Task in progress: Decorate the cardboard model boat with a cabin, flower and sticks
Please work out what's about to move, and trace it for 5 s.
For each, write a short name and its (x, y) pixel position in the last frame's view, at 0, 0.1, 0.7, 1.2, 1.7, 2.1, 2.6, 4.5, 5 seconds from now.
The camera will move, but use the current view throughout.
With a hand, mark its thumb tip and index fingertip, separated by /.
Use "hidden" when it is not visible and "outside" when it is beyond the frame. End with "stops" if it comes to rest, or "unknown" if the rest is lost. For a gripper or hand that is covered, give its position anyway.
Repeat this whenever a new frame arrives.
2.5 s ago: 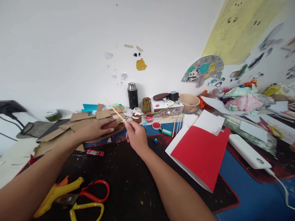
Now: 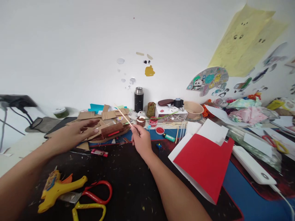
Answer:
thin wooden stick: (125, 117) (125, 118) (106, 126) (101, 123) (101, 123) (101, 124) (97, 124) (98, 125) (96, 122)
left hand: (99, 129)/(99, 122) (98, 129)/(98, 123) (105, 125)/(106, 128) (96, 118)/(96, 123) (90, 115)/(91, 119) (103, 122)/(104, 126) (74, 107)/(74, 110) (93, 120)/(93, 123) (83, 114)/(87, 118)
right hand: (131, 126)/(128, 127) (131, 126)/(127, 127) (119, 134)/(117, 136) (121, 134)/(121, 139) (122, 132)/(122, 141) (121, 133)/(121, 143) (120, 133)/(121, 144) (118, 135)/(120, 143) (123, 129)/(122, 138)

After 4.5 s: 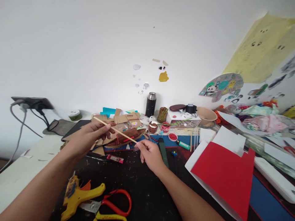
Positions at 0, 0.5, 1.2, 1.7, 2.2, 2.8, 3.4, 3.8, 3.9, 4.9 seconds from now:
thin wooden stick: (116, 130) (115, 128) (117, 130) (116, 134) (108, 143) (108, 144) (107, 144) (96, 143) (97, 143) (99, 140)
left hand: (114, 126)/(112, 128) (106, 121)/(105, 123) (113, 125)/(112, 128) (106, 119)/(101, 111) (128, 148)/(127, 148) (127, 144)/(124, 149) (127, 143)/(124, 149) (120, 139)/(116, 143) (120, 140)/(116, 144) (119, 135)/(117, 131)
right hand: (135, 141)/(135, 149) (141, 136)/(137, 144) (136, 140)/(137, 146) (136, 141)/(137, 146) (134, 146)/(132, 150) (137, 141)/(136, 148) (137, 139)/(136, 146) (137, 140)/(134, 146) (137, 140)/(134, 146) (135, 142)/(134, 148)

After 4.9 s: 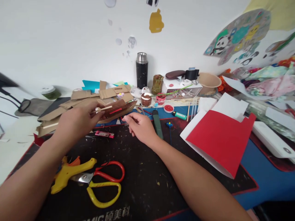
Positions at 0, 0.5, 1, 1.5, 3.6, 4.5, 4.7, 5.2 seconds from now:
thin wooden stick: (79, 117) (78, 116) (77, 116) (77, 116) hidden (114, 125) (116, 122) (125, 131)
right hand: (123, 116)/(123, 122) (121, 119)/(121, 124) (119, 121)/(121, 128) (119, 122)/(119, 128) (114, 128)/(115, 129) (108, 126)/(116, 133) (112, 123)/(116, 132) (115, 122)/(116, 129)

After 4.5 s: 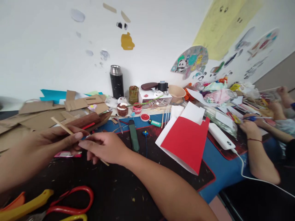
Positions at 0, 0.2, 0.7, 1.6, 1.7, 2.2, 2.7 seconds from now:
thin wooden stick: (81, 142) (84, 138) (96, 146) (101, 142) stops
cardboard model boat: (84, 125) (84, 125) (84, 125) (82, 127) (82, 127) (70, 120) (73, 121)
right hand: (72, 144)/(84, 151) (78, 140)/(84, 150) (82, 138)/(84, 146) (88, 132)/(93, 140) (87, 133)/(93, 140) (85, 136)/(93, 142) (86, 135)/(93, 141)

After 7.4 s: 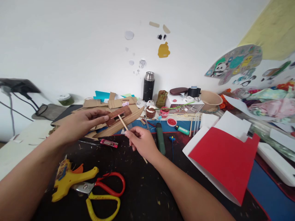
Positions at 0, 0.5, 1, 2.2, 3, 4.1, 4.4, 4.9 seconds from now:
thin wooden stick: (132, 139) (132, 139) (132, 140) (132, 140) (133, 141) (131, 141) (130, 141) (128, 143)
right hand: (125, 131)/(128, 137) (124, 132)/(127, 138) (123, 132)/(127, 139) (122, 131)/(127, 139) (122, 131)/(127, 139) (121, 132)/(125, 139) (120, 132)/(124, 140) (117, 134)/(121, 141)

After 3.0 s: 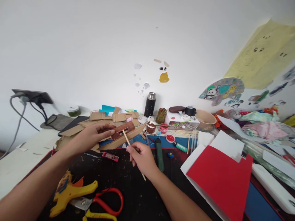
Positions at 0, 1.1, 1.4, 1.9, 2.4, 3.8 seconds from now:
thin wooden stick: (134, 155) (133, 155) (132, 155) (130, 156) (104, 147) (91, 140)
left hand: (117, 130)/(116, 134) (126, 134)/(124, 135) (130, 137)/(128, 142) (129, 136)/(130, 139) (112, 117)/(111, 124) (96, 111)/(100, 116)
right hand: (125, 145)/(128, 153) (125, 145)/(127, 153) (124, 146)/(126, 154) (122, 148)/(123, 154) (122, 151)/(124, 156) (139, 142)/(140, 141)

